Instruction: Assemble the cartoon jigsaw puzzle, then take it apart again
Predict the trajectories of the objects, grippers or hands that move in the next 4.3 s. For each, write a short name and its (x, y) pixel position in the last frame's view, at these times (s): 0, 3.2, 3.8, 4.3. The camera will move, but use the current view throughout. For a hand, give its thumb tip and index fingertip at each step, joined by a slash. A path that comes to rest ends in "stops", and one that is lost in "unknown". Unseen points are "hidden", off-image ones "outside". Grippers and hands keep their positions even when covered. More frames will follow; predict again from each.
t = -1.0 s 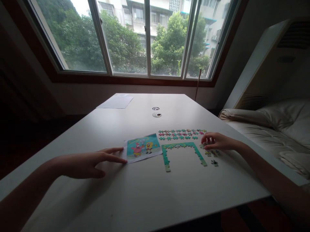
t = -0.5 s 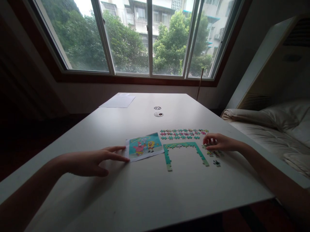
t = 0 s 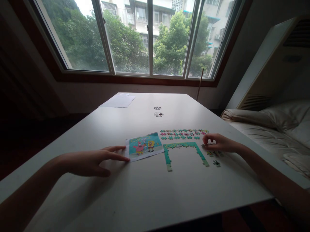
right hand: (205, 148)/(206, 146) (220, 144)/(221, 143) (218, 147)/(220, 147) (218, 155)/(217, 151)

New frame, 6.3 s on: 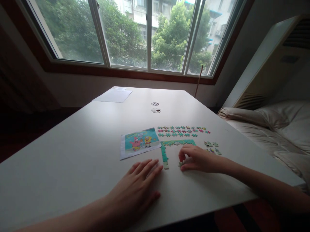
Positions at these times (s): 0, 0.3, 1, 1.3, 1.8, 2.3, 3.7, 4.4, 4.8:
cartoon reference picture: (140, 142) (140, 142) (140, 142) (140, 142) (140, 142) (140, 142) (175, 144) stops
pale green jigsaw piece: (182, 164) (176, 164) (170, 167) (170, 166) (173, 165) stops
right hand: (181, 170)/(183, 163) (177, 164)/(178, 164) (172, 167)/(170, 166) (172, 167)/(170, 167) (175, 166)/(170, 165) (186, 150)/(182, 150) (187, 147)/(195, 148) (188, 148)/(191, 148) (188, 147)/(194, 147)

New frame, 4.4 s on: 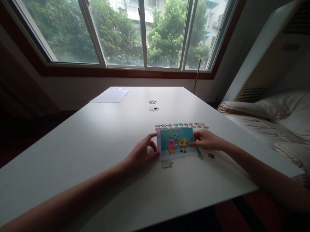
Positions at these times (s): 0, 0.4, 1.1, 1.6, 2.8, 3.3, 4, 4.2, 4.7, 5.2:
cartoon reference picture: (176, 142) (176, 142) (169, 140) (142, 145) (137, 148) stops
green jigsaw piece with dark markings: (214, 147) (214, 147) (214, 147) (214, 147) (216, 146) (215, 145) (182, 158) (180, 160) stops
left hand: (157, 152)/(159, 136) (157, 152)/(159, 137) (152, 140)/(152, 141) (125, 141)/(124, 143) (118, 158)/(124, 140) (138, 153)/(142, 145) (169, 174)/(176, 166) (168, 174)/(176, 166) (166, 175)/(175, 167) (170, 178)/(177, 169)
right hand: (189, 145)/(192, 144) (189, 144)/(195, 144) (188, 142)/(186, 140) (201, 135)/(197, 135) (219, 150)/(218, 146) (220, 152)/(217, 148) (182, 160)/(181, 158) (181, 162)/(178, 159) (180, 161)/(178, 159) (206, 136)/(204, 137)

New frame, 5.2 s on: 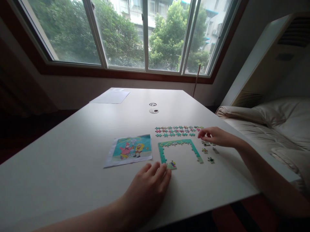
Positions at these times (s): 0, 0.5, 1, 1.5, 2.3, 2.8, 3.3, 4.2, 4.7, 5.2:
yellow and green jigsaw piece: (205, 151) (205, 151) (202, 149) (179, 162) stops
left hand: (164, 181)/(171, 173) (177, 191)/(179, 179) (174, 193)/(179, 179) (174, 191)/(180, 178) (174, 191)/(180, 179) (174, 191)/(180, 179) (175, 191)/(181, 179) (177, 192)/(181, 179) unknown
right hand: (201, 140)/(199, 140) (208, 154)/(206, 151) (204, 152)/(206, 150) (179, 161)/(180, 161) (179, 163)/(178, 164) (180, 160)/(179, 160) (219, 150)/(215, 147) (220, 146)/(217, 143) stops

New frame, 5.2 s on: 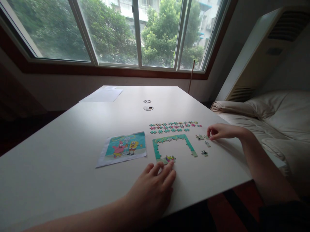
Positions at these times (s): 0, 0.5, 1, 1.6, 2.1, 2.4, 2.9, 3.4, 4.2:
light green jigsaw piece: (201, 137) (201, 137) (201, 137) (201, 137) (202, 137) (195, 148) (191, 153) stops
right hand: (210, 140)/(209, 138) (209, 140)/(207, 137) (209, 140)/(207, 137) (204, 141)/(200, 137) (203, 140)/(204, 136) (197, 148)/(196, 147) (193, 152)/(190, 149) (195, 152)/(194, 150) (195, 153)/(194, 151)

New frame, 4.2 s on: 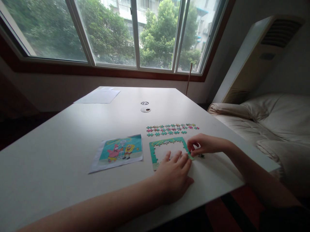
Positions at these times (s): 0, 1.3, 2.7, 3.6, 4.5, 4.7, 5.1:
light green jigsaw piece: hidden (203, 140) (185, 156) (185, 157) (184, 159) stops
left hand: (195, 180)/(193, 161) (187, 193)/(192, 178) (192, 188)/(188, 164) (190, 185)/(188, 163) (160, 178)/(167, 165) (157, 178)/(165, 165) (153, 182)/(163, 166)
right hand: (192, 156)/(191, 154) (204, 144)/(203, 140) (190, 158)/(189, 154) (190, 158)/(189, 155) (187, 159)/(189, 154) (190, 159)/(183, 146) (192, 162)/(179, 139)

